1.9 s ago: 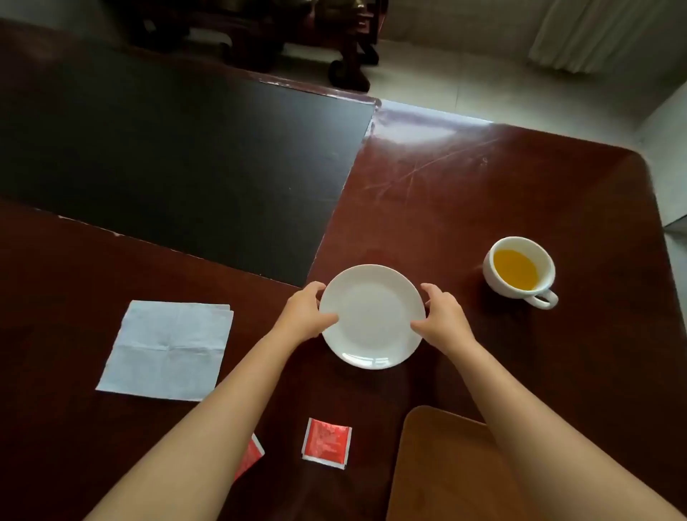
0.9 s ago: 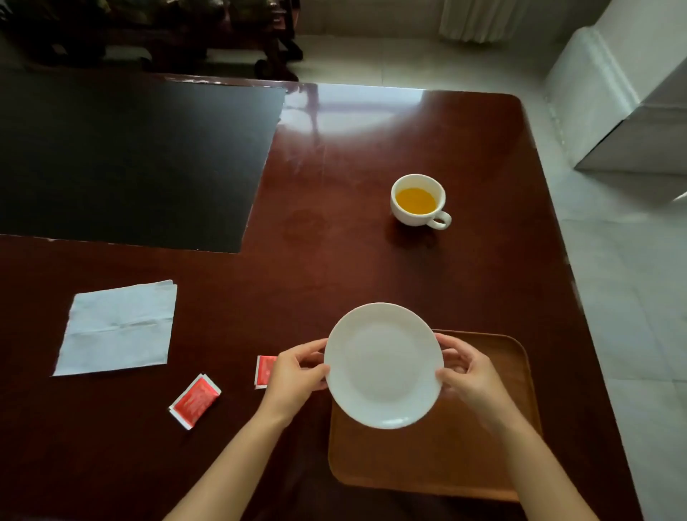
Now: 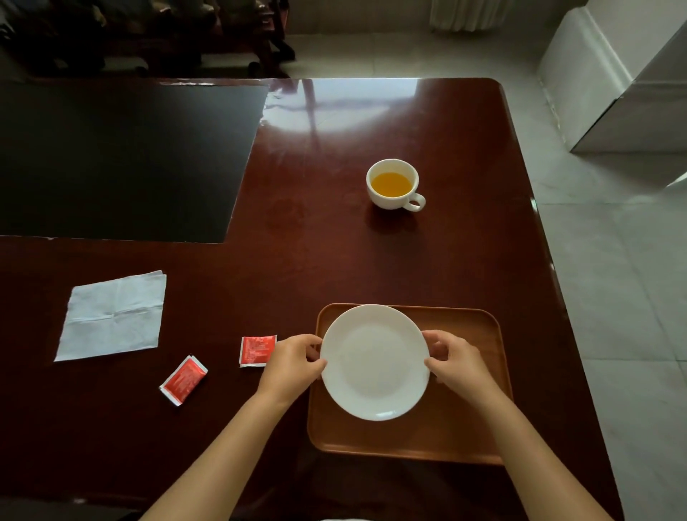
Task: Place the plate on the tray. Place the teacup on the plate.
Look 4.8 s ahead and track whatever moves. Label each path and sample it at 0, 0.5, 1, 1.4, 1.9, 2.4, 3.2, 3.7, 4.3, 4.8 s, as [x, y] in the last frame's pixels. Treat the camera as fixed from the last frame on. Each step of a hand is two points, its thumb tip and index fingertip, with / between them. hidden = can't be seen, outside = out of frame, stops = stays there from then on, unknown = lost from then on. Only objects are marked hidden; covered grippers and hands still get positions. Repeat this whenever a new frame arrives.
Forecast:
white teacup with tea: [392, 185] [392, 185] [392, 183] [391, 188] [386, 245] [378, 329] [375, 357] [374, 357] [375, 359] [376, 353]
left hand: [327, 355]/[324, 334] [344, 246]/[333, 202] [382, 207]/[371, 158] [375, 209]/[376, 171] [372, 275]/[364, 223] [371, 364]/[359, 306] [362, 395]/[346, 339] [358, 389]/[350, 333] [362, 393]/[346, 337] [303, 364]/[296, 336]
right hand: [420, 357]/[418, 332] [430, 237]/[447, 209] [413, 204]/[414, 186] [419, 206]/[414, 186] [423, 262]/[415, 235] [416, 342]/[407, 312] [416, 367]/[407, 341] [419, 364]/[416, 354] [422, 363]/[418, 357] [359, 339]/[353, 326]

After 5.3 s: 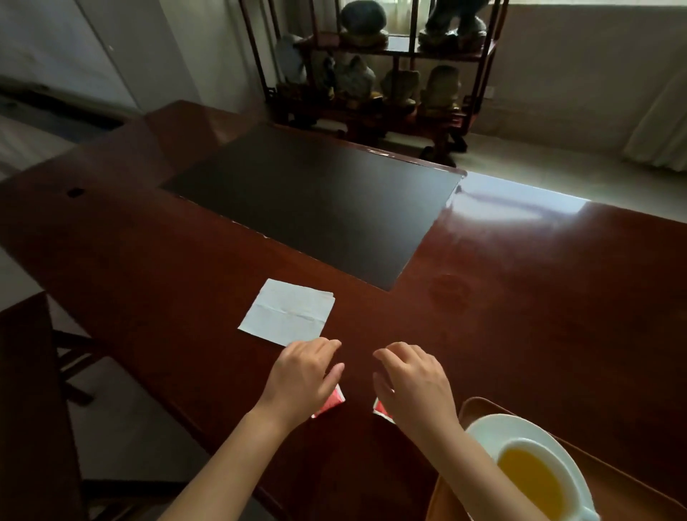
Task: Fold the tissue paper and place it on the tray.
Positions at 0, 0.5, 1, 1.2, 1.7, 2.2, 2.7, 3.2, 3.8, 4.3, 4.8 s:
white tissue paper: [288, 313] [288, 313] [289, 314] [289, 314] [290, 314] [298, 311] [307, 322] [306, 321] [304, 322] [306, 314] [312, 305]
left hand: [342, 365]/[340, 343] [252, 334]/[254, 316] [262, 329]/[261, 303] [256, 320]/[250, 303] [268, 304]/[264, 306] [262, 289]/[282, 297] [302, 316]/[308, 292] [275, 354]/[289, 330] [275, 350]/[290, 320] [282, 324]/[289, 313] [291, 306]/[291, 292]
right hand: [379, 376]/[379, 362] [294, 331]/[299, 311] [285, 317]/[300, 296] [284, 318]/[301, 296] [284, 318]/[301, 298] [323, 305]/[336, 284] [306, 319]/[321, 301] [308, 320]/[322, 299] [291, 352]/[303, 327] [301, 315]/[305, 318] [320, 306]/[336, 284]

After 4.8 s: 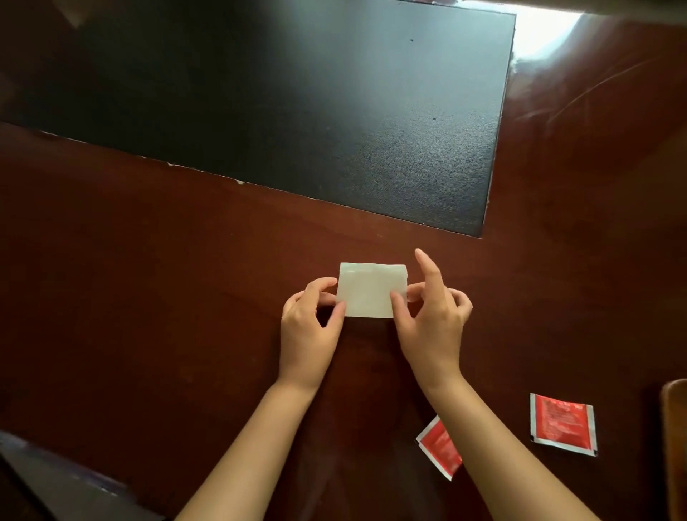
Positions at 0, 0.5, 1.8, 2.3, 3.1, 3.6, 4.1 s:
white tissue paper: [372, 290] [371, 288] [374, 287] [367, 287] [406, 295] [617, 382] outside
left hand: [344, 303]/[337, 281] [363, 300]/[357, 259] [351, 278]/[353, 275] [342, 286]/[344, 279] [378, 311]/[378, 299] [657, 483]/[672, 486] outside
right hand: [394, 293]/[416, 252] [382, 302]/[381, 266] [375, 305]/[380, 265] [375, 305]/[382, 265] [453, 316]/[455, 307] outside outside

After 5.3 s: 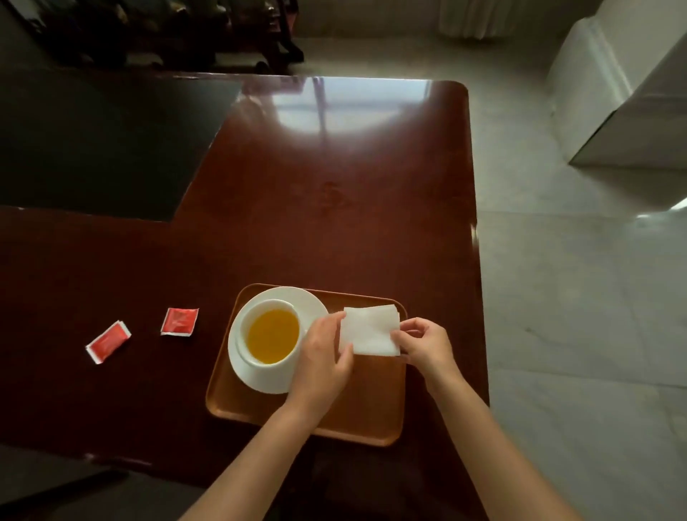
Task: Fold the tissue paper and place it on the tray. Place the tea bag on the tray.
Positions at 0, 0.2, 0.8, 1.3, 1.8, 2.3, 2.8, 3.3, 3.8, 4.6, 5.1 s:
red tea bag packet: [108, 342] [108, 342] [108, 342] [108, 342] [108, 342] [108, 342] [108, 342] [116, 338] [99, 332] [82, 324] [103, 335]
red tea bag packet: [179, 321] [179, 321] [179, 321] [179, 321] [179, 321] [179, 321] [179, 321] [173, 322] [148, 323] [59, 322] [80, 337]
left hand: [354, 338]/[348, 310] [364, 365]/[364, 326] [376, 381]/[374, 341] [380, 381]/[375, 338] [273, 346]/[267, 335] [116, 369]/[111, 356] [90, 356]/[93, 324] [117, 357]/[121, 323] [78, 341]/[89, 332] [63, 325]/[67, 316] [72, 334]/[81, 327]
right hand: [390, 331]/[392, 329] [387, 333]/[387, 332] [389, 359]/[388, 338] [389, 359]/[388, 341] [315, 333]/[311, 328] [161, 348]/[159, 342] [150, 357]/[142, 332] [185, 354]/[175, 328] [166, 339]/[157, 334] [67, 313]/[68, 316] [96, 333]/[92, 330]

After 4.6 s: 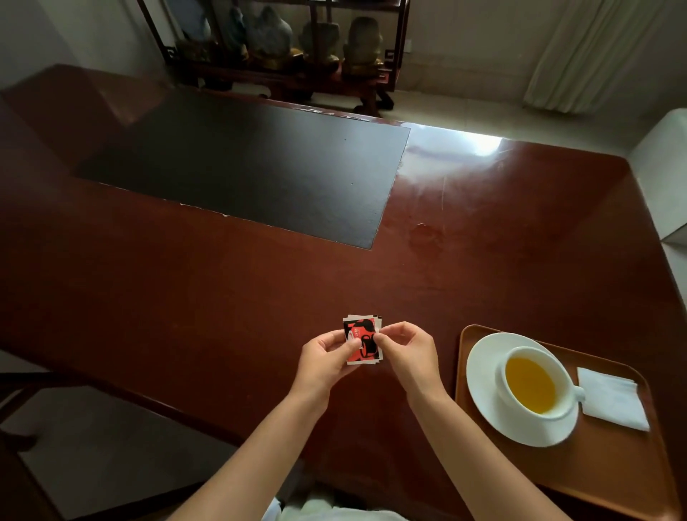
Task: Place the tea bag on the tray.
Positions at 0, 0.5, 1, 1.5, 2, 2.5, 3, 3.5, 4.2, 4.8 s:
red tea bag packet: [361, 341] [416, 359] [569, 428] [640, 459] [600, 460] [605, 460] [631, 467] [619, 469] stops
red tea bag packet: [368, 338] [424, 359] [583, 431] [659, 461] [647, 472] [627, 468] [646, 475] [640, 482] stops
left hand: [358, 340]/[361, 332] [410, 355]/[413, 350] [570, 420]/[576, 416] [644, 455]/[646, 451] [615, 457]/[600, 446] [618, 502]/[633, 465] [644, 503]/[648, 473] [468, 384]/[456, 380] [473, 404]/[473, 397] [469, 415]/[471, 404]
right hand: [371, 330]/[374, 333] [429, 358]/[430, 355] [590, 433]/[598, 434] [665, 463]/[677, 465] [653, 464]/[664, 466] [636, 501]/[632, 464] [636, 486]/[636, 454] [573, 406]/[572, 371] [576, 400]/[567, 378] [573, 409]/[566, 389]

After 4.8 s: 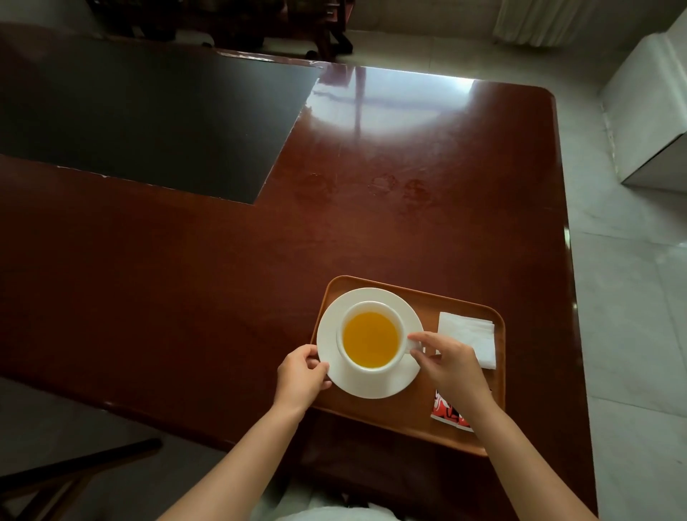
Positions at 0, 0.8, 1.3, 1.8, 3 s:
red tea bag packet: [443, 409] [443, 409] [453, 401] [447, 399] [438, 392]
red tea bag packet: [464, 420] [464, 420] [464, 420] [464, 420] [470, 402]
left hand: [323, 364]/[327, 354] [346, 376]/[352, 376] [459, 446]/[455, 392] [454, 446]/[449, 392] [442, 445]/[439, 396]
right hand: [411, 352]/[408, 333] [485, 356]/[479, 332] [463, 375]/[455, 340] [462, 385]/[457, 353] [466, 422]/[467, 392]

